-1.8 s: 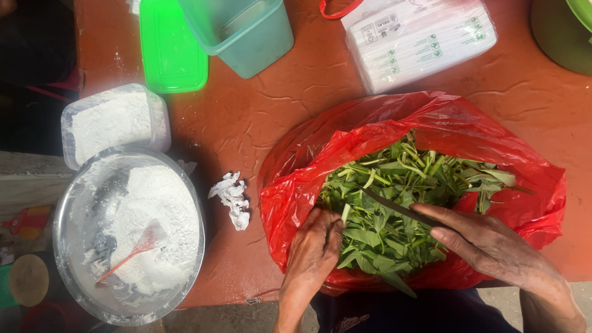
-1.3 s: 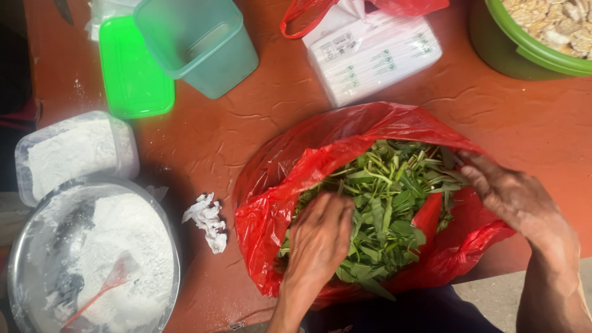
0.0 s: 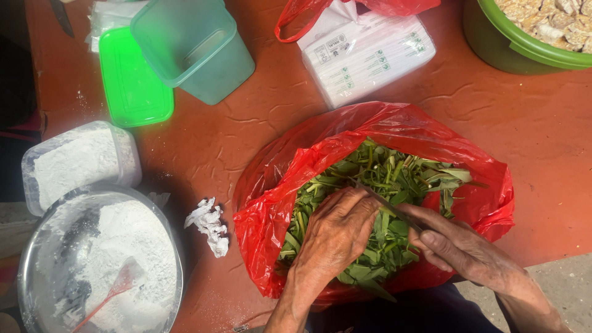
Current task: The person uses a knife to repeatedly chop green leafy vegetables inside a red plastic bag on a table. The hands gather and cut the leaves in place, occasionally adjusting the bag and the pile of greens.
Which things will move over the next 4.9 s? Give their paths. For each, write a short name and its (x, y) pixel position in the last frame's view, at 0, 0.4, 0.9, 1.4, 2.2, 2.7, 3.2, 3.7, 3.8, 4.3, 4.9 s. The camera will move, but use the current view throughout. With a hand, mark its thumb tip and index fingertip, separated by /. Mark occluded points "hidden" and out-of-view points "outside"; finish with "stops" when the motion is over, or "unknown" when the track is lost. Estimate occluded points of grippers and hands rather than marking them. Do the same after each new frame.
dark-bladed kitchen knife: (400, 215) (390, 211) (392, 221) (393, 237) (378, 220) (394, 231) (380, 244) (366, 246) (364, 251) (357, 217) (357, 218)
pile of chopped leafy greens: (370, 213) (369, 211) (367, 215) (365, 211) (366, 209) (363, 209) (359, 214) (380, 202) (379, 202) (388, 200) (388, 205)
left hand: (372, 214)/(376, 200) (370, 216)/(374, 201) (367, 203)/(376, 209) (372, 210)/(381, 209) (361, 209)/(367, 222) (375, 228)/(384, 232) (363, 253)/(378, 240) (361, 250)/(368, 248) (358, 249)/(366, 247) (366, 247)/(368, 249) (362, 224)/(370, 221)
right hand: (425, 236)/(399, 207) (410, 227)/(393, 207) (415, 240)/(401, 211) (411, 252)/(400, 215) (391, 239)/(387, 204) (410, 253)/(405, 221) (393, 272)/(397, 235) (370, 272)/(379, 233) (370, 276)/(375, 237) (367, 245)/(372, 214) (370, 246)/(378, 214)

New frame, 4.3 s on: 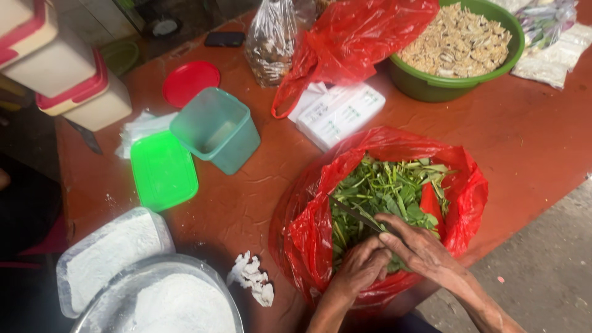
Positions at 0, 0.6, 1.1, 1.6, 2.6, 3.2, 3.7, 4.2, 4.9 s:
dark-bladed kitchen knife: (368, 223) (369, 224) (384, 206) (388, 202) (395, 196) (407, 176) (410, 187) (374, 221) (420, 233)
red plastic bag of greens: (379, 215) (379, 215) (379, 215) (381, 210) (382, 203) (369, 226) (373, 229) (371, 219) (371, 219)
pile of chopped leafy greens: (384, 205) (385, 212) (376, 216) (372, 225) (384, 209) (366, 233) (369, 234) (382, 206) (376, 211)
left hand: (384, 246)/(386, 251) (373, 232)/(378, 231) (346, 234)/(347, 231) (320, 198)/(306, 176) (367, 179)/(367, 178) (326, 192)/(322, 188) (339, 201)/(333, 202) (361, 212)/(357, 207) (351, 206)/(350, 194)
right hand: (384, 238)/(377, 219) (387, 239)/(382, 216) (405, 225)/(389, 190) (373, 189)/(361, 180) (417, 206)/(402, 189) (422, 186)/(406, 170) (425, 195)/(410, 183) (391, 230)/(376, 217) (425, 247)/(426, 228)

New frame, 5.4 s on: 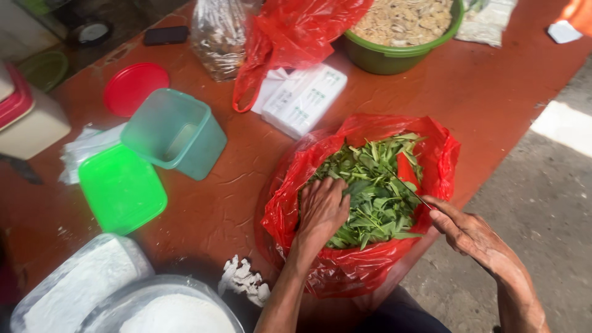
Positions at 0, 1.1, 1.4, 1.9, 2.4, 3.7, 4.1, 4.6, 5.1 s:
dark-bladed kitchen knife: (423, 201) (404, 167) (402, 166) (420, 176) (376, 175) (357, 190) (374, 175) (374, 188) (378, 198)
pile of chopped leafy greens: (368, 192) (358, 195) (360, 192) (356, 200) (365, 190) (356, 188) (358, 192) stops
left hand: (345, 199)/(342, 191) (328, 169)/(329, 170) (325, 173)/(318, 187) (322, 164)/(321, 159) (339, 178)/(335, 174) (343, 191)/(345, 190) (337, 188)/(334, 179) (343, 181)/(350, 185) (355, 183)/(360, 190)
right hand: (434, 213)/(428, 200) (416, 174)/(406, 165) (418, 177)/(407, 162) (432, 185)/(425, 172) (394, 183)/(378, 171) (374, 193)/(355, 193) (397, 185)/(375, 181) (397, 194)/(374, 185) (387, 198)/(367, 189)

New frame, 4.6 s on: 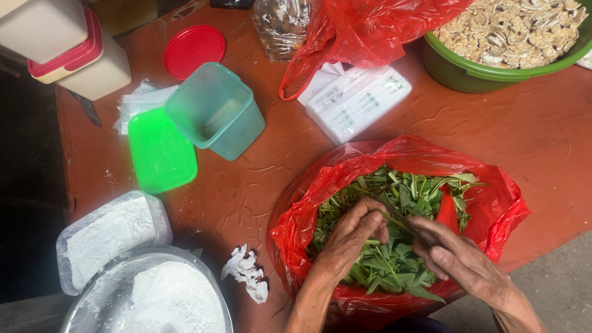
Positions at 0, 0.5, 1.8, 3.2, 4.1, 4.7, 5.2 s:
dark-bladed kitchen knife: (412, 229) (413, 240) (387, 212) (443, 208) (418, 205) (402, 267) (459, 227)
pile of chopped leafy greens: (388, 231) (388, 232) (386, 236) (383, 231) (382, 226) (376, 237) (386, 232)
left hand: (377, 215)/(385, 220) (391, 224)/(395, 229) (336, 202)/(332, 204) (345, 221)/(360, 208) (358, 270)/(363, 243) (388, 196)/(379, 184) (364, 221)/(364, 226)
right hand: (437, 248)/(413, 223) (423, 247)/(403, 224) (396, 220)/(382, 209) (470, 234)/(456, 209) (437, 224)/(426, 202) (442, 283)/(433, 252) (476, 241)/(461, 220)

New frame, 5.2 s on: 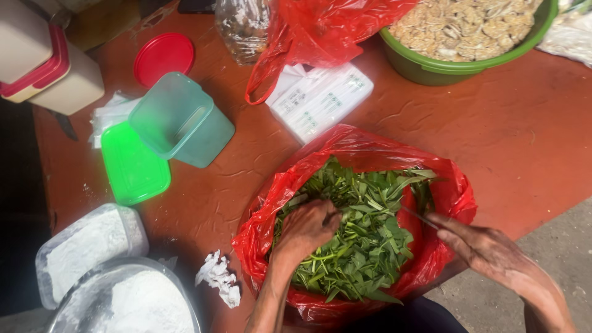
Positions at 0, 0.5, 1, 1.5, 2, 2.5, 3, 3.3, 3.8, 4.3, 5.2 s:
dark-bladed kitchen knife: (427, 221) (395, 174) (390, 165) (382, 153) hidden hidden hidden hidden hidden (392, 148) (437, 199)
pile of chopped leafy greens: (353, 229) (353, 230) (355, 236) (358, 233) (354, 244) (360, 233) (363, 233) (362, 237) (363, 237) (360, 231) (358, 233)
left hand: (331, 219)/(332, 223) (318, 195)/(318, 196) (339, 205)/(337, 188) (344, 240)/(354, 224) (352, 244)/(356, 225) (304, 201)/(326, 192) (328, 210)/(324, 195) (332, 209)/(325, 191) (339, 205)/(328, 184) (348, 200)/(339, 178) (355, 200)/(364, 195)
right hand: (442, 236)/(432, 213) (408, 187)/(403, 169) (395, 174)/(391, 159) (386, 162)/(384, 152) (359, 194)/(368, 197) (400, 154)/(410, 160) (397, 145)/(400, 146) (393, 149)/(392, 146) (392, 147)/(392, 144) (402, 159)/(397, 147) (461, 219)/(439, 198)

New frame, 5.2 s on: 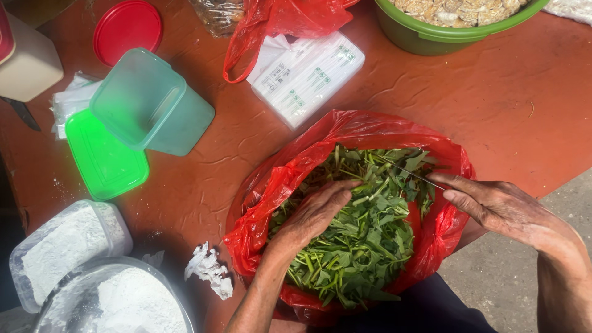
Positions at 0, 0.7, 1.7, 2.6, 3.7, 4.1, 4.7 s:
dark-bladed kitchen knife: (433, 184) (395, 210) (365, 250) (473, 279) (359, 225) (359, 213) (358, 198)
red plastic bag of greens: (350, 213) (350, 213) (329, 228) stops
pile of chopped leafy greens: (352, 224) (354, 222) (339, 233) (366, 187) (350, 210) stops
left hand: (348, 191)/(357, 183) (301, 200)/(293, 175) (286, 208)/(290, 182) (371, 156)/(381, 142) (344, 179)/(351, 174) stops
right hand: (459, 205)/(435, 182) (406, 224)/(387, 207) (385, 274)/(373, 238) (478, 286)/(474, 257) (363, 247)/(369, 210) (363, 233)/(371, 197) (360, 221)/(369, 184)

